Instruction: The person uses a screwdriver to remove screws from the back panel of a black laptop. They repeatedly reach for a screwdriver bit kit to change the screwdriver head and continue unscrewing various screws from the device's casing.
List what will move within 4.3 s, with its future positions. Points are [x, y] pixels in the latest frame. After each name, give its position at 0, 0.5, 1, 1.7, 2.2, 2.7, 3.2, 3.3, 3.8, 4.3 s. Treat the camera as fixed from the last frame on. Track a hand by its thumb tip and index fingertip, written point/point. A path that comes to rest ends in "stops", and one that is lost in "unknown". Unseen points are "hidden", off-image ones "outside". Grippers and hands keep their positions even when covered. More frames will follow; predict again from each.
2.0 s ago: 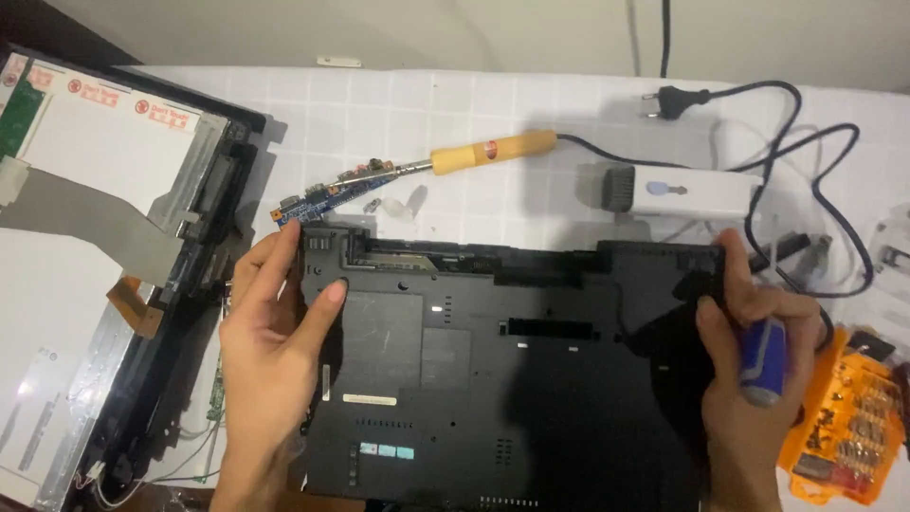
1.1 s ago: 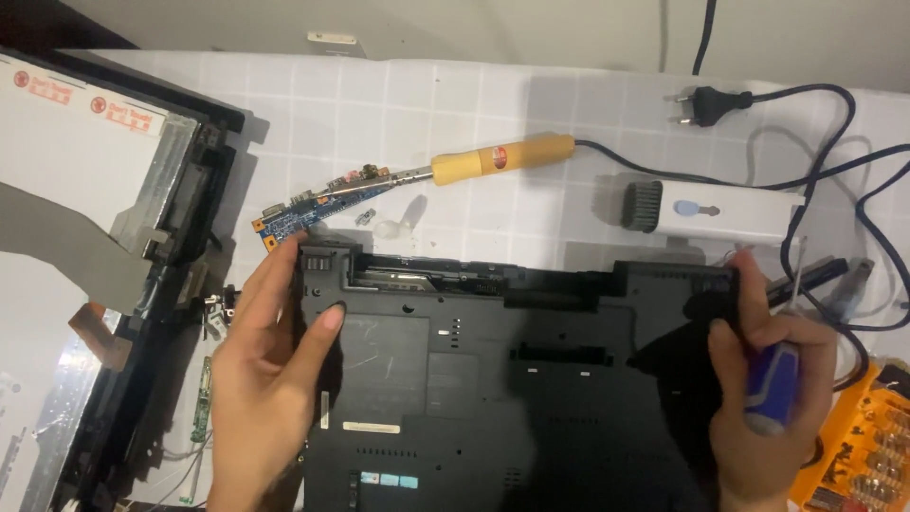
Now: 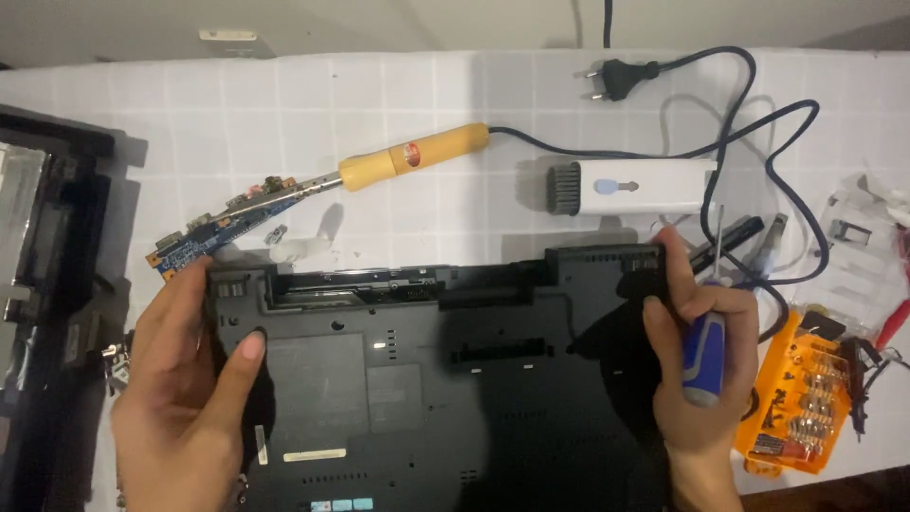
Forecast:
black laptop bottom casing: [452, 412] [453, 412] [466, 431] [492, 450] [529, 511] [522, 511] [524, 506] outside [519, 492] [522, 494]
blue and grey screwdriver: [707, 330] [677, 333] [808, 494] outside outside outside outside outside outside outside
left hand: [254, 346]/[197, 274] [314, 348]/[234, 263] [434, 475]/[430, 404] outside/[619, 488] outside/[623, 507] outside/[621, 511] outside/[625, 507] outside/[630, 509] outside outside
right hand: [658, 308]/[686, 315] [628, 315]/[659, 323] [766, 467]/[768, 457] outside outside outside outside outside outside outside

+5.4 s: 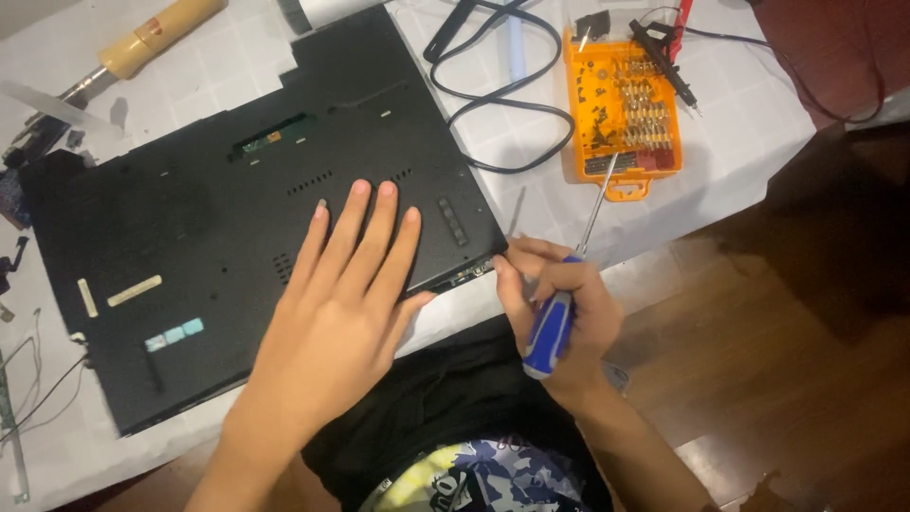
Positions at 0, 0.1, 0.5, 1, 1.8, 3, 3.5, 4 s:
black laptop bottom casing: [269, 213] [268, 213] [269, 209] [278, 205] [297, 186] [303, 162] [309, 160] [300, 159]
blue and grey screwdriver: [562, 302] [558, 305] [556, 296] [565, 299] [584, 282] [548, 189] [556, 180] [574, 171]
left hand: [432, 299]/[416, 214] [433, 296]/[416, 214] [437, 292]/[418, 210] [424, 299]/[420, 221] [412, 356]/[386, 280] [428, 356]/[419, 280] [427, 354]/[416, 270] [432, 362]/[418, 282]
right hand: [494, 267]/[536, 291] [498, 268]/[544, 296] [500, 254]/[535, 286] [512, 258]/[542, 299] [501, 268]/[515, 300] [518, 197]/[525, 203] [502, 201]/[533, 179] [507, 198]/[560, 175]

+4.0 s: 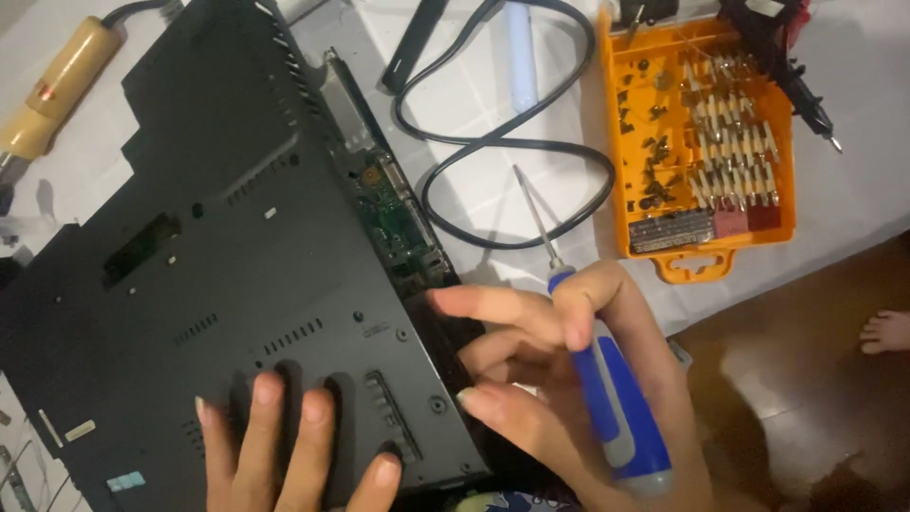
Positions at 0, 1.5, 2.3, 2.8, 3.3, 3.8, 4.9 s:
black laptop bottom casing: [192, 330] [231, 325] [273, 327] [277, 327] [267, 307] [270, 312] [267, 357]
blue and grey screwdriver: [593, 348] [609, 393] [238, 162] [260, 149] [241, 194] [234, 214] [283, 172]
left hand: [430, 479]/[386, 441] [446, 422]/[429, 360] [109, 340]/outside [103, 359]/outside [50, 382]/outside [122, 346]/[80, 294] [185, 261]/[161, 218]
right hand: [483, 391]/[567, 358] [493, 431]/[552, 449] [193, 241]/[241, 170] [231, 218]/[248, 149] [234, 224]/[216, 183] [222, 249]/[213, 214] [226, 229]/[244, 183]

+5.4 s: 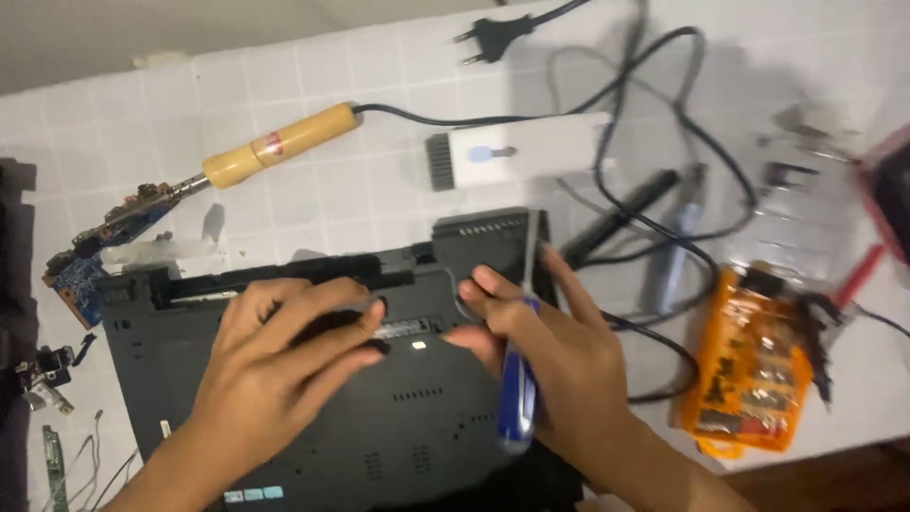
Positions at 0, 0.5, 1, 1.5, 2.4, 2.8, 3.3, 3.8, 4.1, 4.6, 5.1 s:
blue and grey screwdriver: [522, 356] outside outside outside [728, 400] [761, 386] [844, 404] [805, 391] [766, 387] [755, 374] [784, 393]
left hand: [372, 356]/[381, 314] [386, 374]/[388, 317] [445, 388]/[477, 293] [409, 359]/[435, 281] [471, 376]/[497, 303] [470, 377]/[496, 303] [448, 370]/[482, 293] [463, 365]/[481, 304] [461, 363]/[482, 302] [472, 361]/[491, 303] [434, 371]/[460, 298]
right hand: [462, 335]/[477, 333] outside/[905, 436] [819, 418]/[816, 398] [825, 405]/[837, 395] [733, 421]/[732, 392] [746, 401]/[750, 351] [775, 386]/[775, 379] [752, 386]/[788, 390] [748, 389]/[770, 384] [736, 388]/[765, 369] [737, 396]/[749, 374]

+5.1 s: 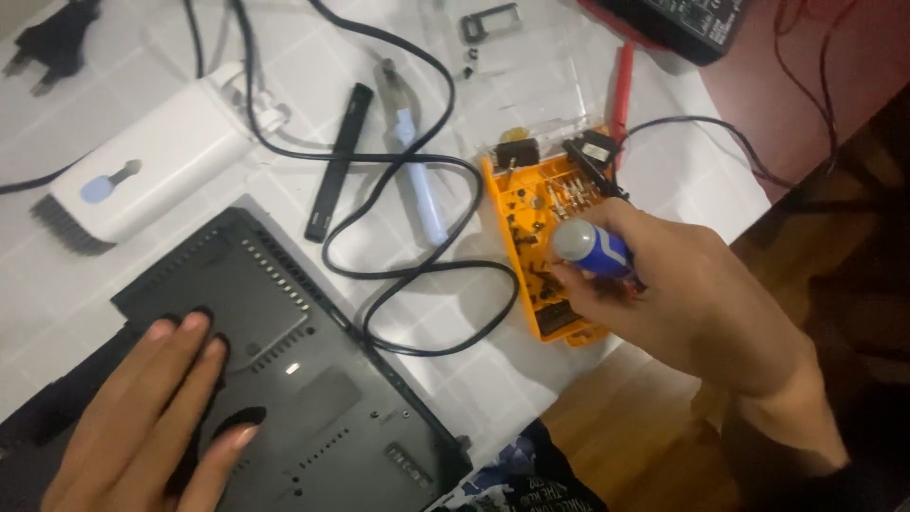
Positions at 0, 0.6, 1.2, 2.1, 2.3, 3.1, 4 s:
blue and grey screwdriver: [600, 253] [637, 242] [177, 292] [170, 383] [177, 388] [174, 338] outside
left hand: [247, 435]/[223, 348] [238, 430]/[210, 347] [200, 447]/[165, 393] [188, 444]/[156, 402] [182, 450]/[152, 406] [188, 448]/[168, 400] [163, 468]/[158, 413]
right hand: [558, 283]/[567, 251] [580, 274]/[576, 263] [226, 332]/[217, 302] [180, 334]/[131, 351] [182, 345]/[143, 356] [180, 325]/[110, 336] outside

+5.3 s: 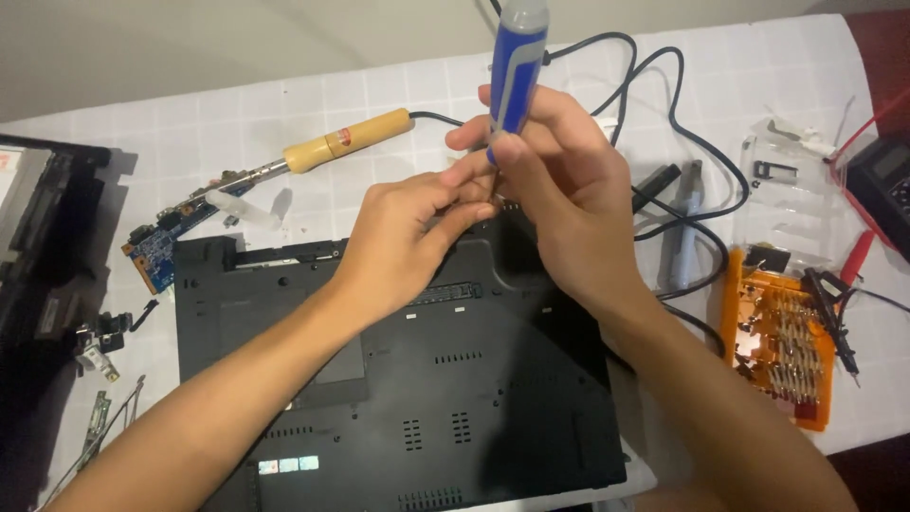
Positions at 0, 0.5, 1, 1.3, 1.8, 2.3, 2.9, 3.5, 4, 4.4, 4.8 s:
blue and grey screwdriver: [510, 100] [502, 163] [530, 146] [522, 173] [501, 161] [530, 189] [536, 169] [541, 152] [545, 142] [560, 149] [561, 156]
left hand: [487, 206]/[490, 211] [447, 222]/[483, 158] [500, 147]/[574, 72] [552, 195]/[581, 125] [507, 112]/[565, 76] [584, 213]/[597, 138] [553, 145]/[620, 119] [574, 173]/[608, 98] [541, 139]/[597, 108] [546, 130]/[617, 105] [548, 135]/[609, 138]
right hand: [505, 141]/[484, 101] [461, 222]/[491, 191] [501, 209]/[479, 162] [484, 215]/[506, 165] [495, 203]/[493, 148] [521, 215]/[504, 189] [526, 203]/[537, 201] [494, 192]/[530, 141] [497, 207]/[512, 126] [504, 202]/[518, 144] [519, 216]/[513, 176]

